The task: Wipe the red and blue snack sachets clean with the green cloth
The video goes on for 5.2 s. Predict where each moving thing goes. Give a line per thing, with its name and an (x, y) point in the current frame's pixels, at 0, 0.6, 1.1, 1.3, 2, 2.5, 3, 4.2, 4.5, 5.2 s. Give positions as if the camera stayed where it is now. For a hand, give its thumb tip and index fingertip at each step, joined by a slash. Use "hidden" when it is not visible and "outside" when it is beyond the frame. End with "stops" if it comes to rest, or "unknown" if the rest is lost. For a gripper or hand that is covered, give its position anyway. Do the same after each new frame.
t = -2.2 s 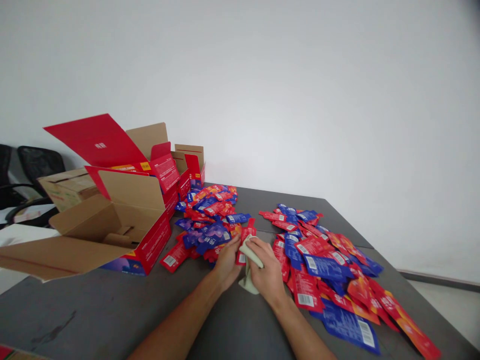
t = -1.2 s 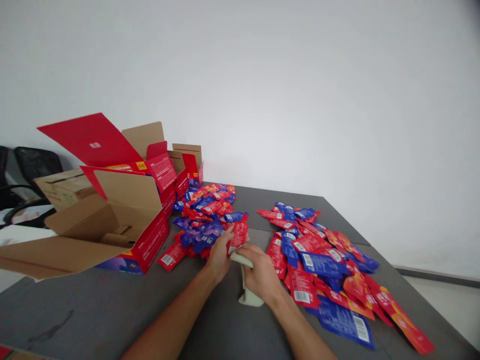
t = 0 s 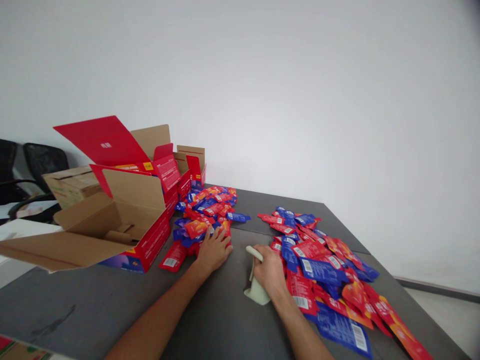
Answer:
light green cloth: (255, 278) (271, 277) (293, 282) (286, 280) (229, 264) (243, 256) (242, 261) (245, 253) (236, 266) (269, 272)
red snack sachet: (276, 247) (269, 251) (263, 255) (261, 256) (233, 242) (237, 259) (234, 251) (238, 258) (239, 246) (228, 240)
left hand: (284, 250)/(285, 242) (307, 251)/(307, 254) unknown
right hand: (313, 261)/(302, 252) (330, 254)/(322, 249) (355, 263)/(348, 256) (345, 259)/(338, 253) (288, 272)/(272, 262) (302, 262)/(288, 249) (295, 263)/(286, 252) (303, 261)/(291, 247) (293, 274)/(276, 270) (330, 261)/(319, 247)

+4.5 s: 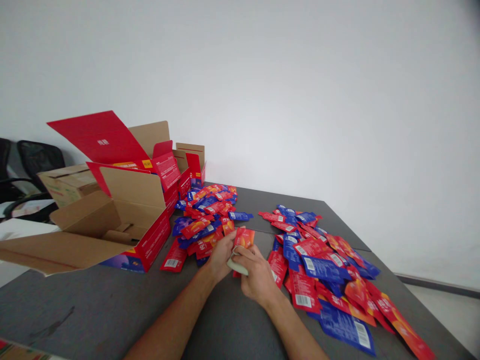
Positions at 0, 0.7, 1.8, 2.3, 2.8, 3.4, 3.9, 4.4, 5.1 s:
light green cloth: (238, 266) (272, 271) (277, 273) (269, 270) (259, 259) (249, 261) (249, 268) (249, 269) (248, 275)
red snack sachet: (242, 247) (233, 240) (230, 255) stops
red snack sachet: (277, 266) hidden (267, 255) (252, 241) (252, 257) (252, 239) (245, 243) (243, 244) (248, 245)
left hand: (291, 234)/(299, 231) (283, 245)/(288, 236) (324, 273)/(316, 259) (302, 252)/(301, 237) (304, 244)/(309, 247) (298, 241)/(309, 247) (296, 244)/(296, 246) (293, 235)/(298, 237) (299, 243)/(305, 247)
right hand: (297, 273)/(279, 269) (333, 259)/(322, 245) (335, 261)/(325, 249) (326, 253)/(318, 245) (311, 256)/(305, 245) (304, 260)/(295, 248) (302, 261)/(293, 252) (302, 266)/(291, 259) (299, 273)/(286, 270)

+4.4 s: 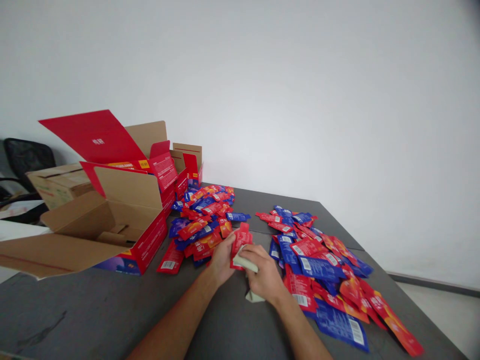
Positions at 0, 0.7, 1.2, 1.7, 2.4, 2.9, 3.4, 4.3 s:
light green cloth: (247, 270) (246, 277) (255, 278) (261, 278) (311, 292) (303, 288) (269, 265) (257, 259)
red snack sachet: (241, 245) (246, 246) (239, 236) (220, 236) (219, 241) stops
blue snack sachet: (289, 255) (289, 255) (289, 255) (289, 255) (289, 255) (302, 258) (261, 253) (256, 245)
left hand: (290, 235)/(295, 238) (297, 243)/(303, 247) (293, 244)/(295, 231) (283, 246)/(285, 239) (371, 289)/(374, 258) (354, 277)/(361, 264) (316, 256)/(321, 256) (300, 247)/(304, 242)
right hand: (300, 266)/(289, 259) (297, 274)/(284, 271) (308, 262)/(299, 260) (317, 258)/(310, 253) (382, 277)/(375, 270) (369, 270)/(364, 264) (331, 245)/(326, 238) (309, 257)/(303, 245)

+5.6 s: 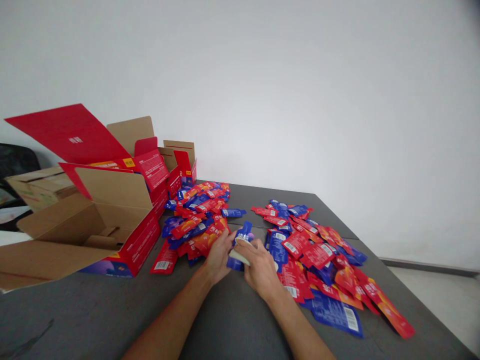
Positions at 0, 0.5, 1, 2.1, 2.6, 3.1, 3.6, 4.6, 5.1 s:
light green cloth: (239, 257) (232, 270) (238, 262) (244, 257) (236, 259) (237, 257) (233, 263) (264, 279) (282, 270)
blue snack sachet: (241, 244) (235, 240) (234, 241) (239, 244) (240, 238) (243, 241) (238, 237) (213, 240) (213, 242)
left hand: (283, 232)/(299, 233) (280, 229)/(293, 229) (285, 234)/(288, 232) (286, 235)/(294, 238) (287, 236)/(294, 236) (288, 237)/(294, 240) (285, 236)/(295, 238) (292, 246)/(296, 238) (334, 255)/(328, 246)
right hand: (300, 262)/(282, 252) (296, 276)/(274, 270) (300, 266)/(283, 259) (296, 255)/(292, 243) (294, 262)/(280, 252) (297, 263)/(281, 252) (294, 271)/(276, 262) (323, 256)/(313, 245) (347, 250)/(341, 237)

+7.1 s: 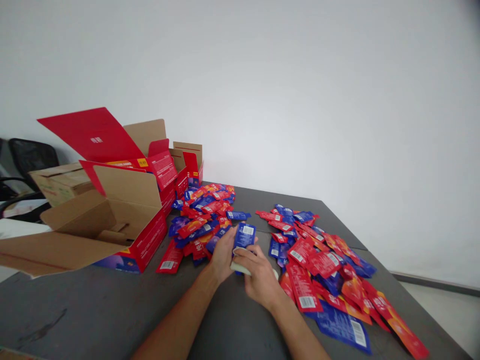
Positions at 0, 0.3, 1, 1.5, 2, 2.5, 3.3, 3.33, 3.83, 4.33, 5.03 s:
light green cloth: (241, 268) (250, 269) (264, 267) (266, 265) (256, 264) (245, 264) (291, 276) (292, 276) (294, 273) (290, 272) (252, 254)
blue snack sachet: (244, 243) (240, 242) (251, 237) (254, 236) (253, 248) (252, 238) (224, 231) (224, 229) (225, 234) stops
blue snack sachet: (275, 249) (275, 249) (275, 249) (275, 249) (275, 249) (275, 249) (275, 249) (275, 249) (284, 251) (268, 250) (256, 236)
left hand: (289, 230)/(299, 226) (292, 239)/(286, 221) (300, 242)/(302, 238) (301, 241)/(303, 250) (299, 236)/(312, 239) (300, 238)/(308, 234) (282, 237)/(285, 229) (286, 238)/(290, 232) (335, 252)/(333, 246) (325, 254)/(321, 254) (293, 232)/(308, 229)
right hand: (301, 273)/(283, 267) (306, 269)/(292, 260) (326, 250)/(321, 240) (327, 249)/(323, 239) (315, 259)/(301, 246) (304, 272)/(284, 261) (349, 251)/(340, 242) (350, 252)/(341, 242) (353, 251)/(346, 242) (346, 248)/(339, 242) (308, 263)/(295, 249)

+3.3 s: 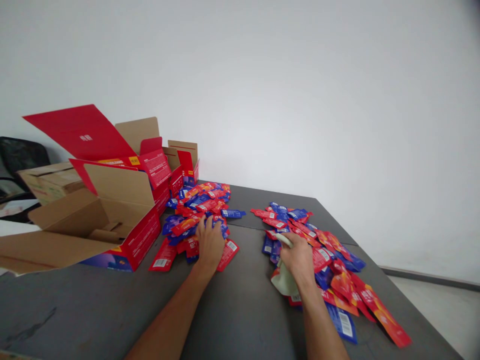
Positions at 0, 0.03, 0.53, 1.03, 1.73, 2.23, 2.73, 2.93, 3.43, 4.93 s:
light green cloth: (283, 272) (283, 272) (286, 269) (282, 267) (243, 251) (257, 241) (253, 258) (254, 264) (244, 259) (270, 270)
blue snack sachet: (268, 246) (268, 246) (277, 248) (261, 247) (247, 233) (250, 250) (242, 238) (242, 236) (243, 232) (223, 221)
left hand: (275, 234)/(278, 226) (278, 235)/(282, 229) (328, 248)/(325, 243) (317, 250)/(313, 250) (284, 228)/(299, 226) (291, 233)/(309, 234) (291, 236)/(294, 227) (289, 234)/(289, 225) (288, 230)/(299, 232) (277, 238)/(280, 230)
right hand: (339, 247)/(331, 238) (340, 247)/(332, 238) (344, 246)/(337, 238) (337, 244)/(331, 238) (299, 258)/(286, 245) (313, 247)/(303, 236) (306, 250)/(298, 239) (313, 244)/(310, 235) (295, 256)/(285, 247) (326, 249)/(318, 241)

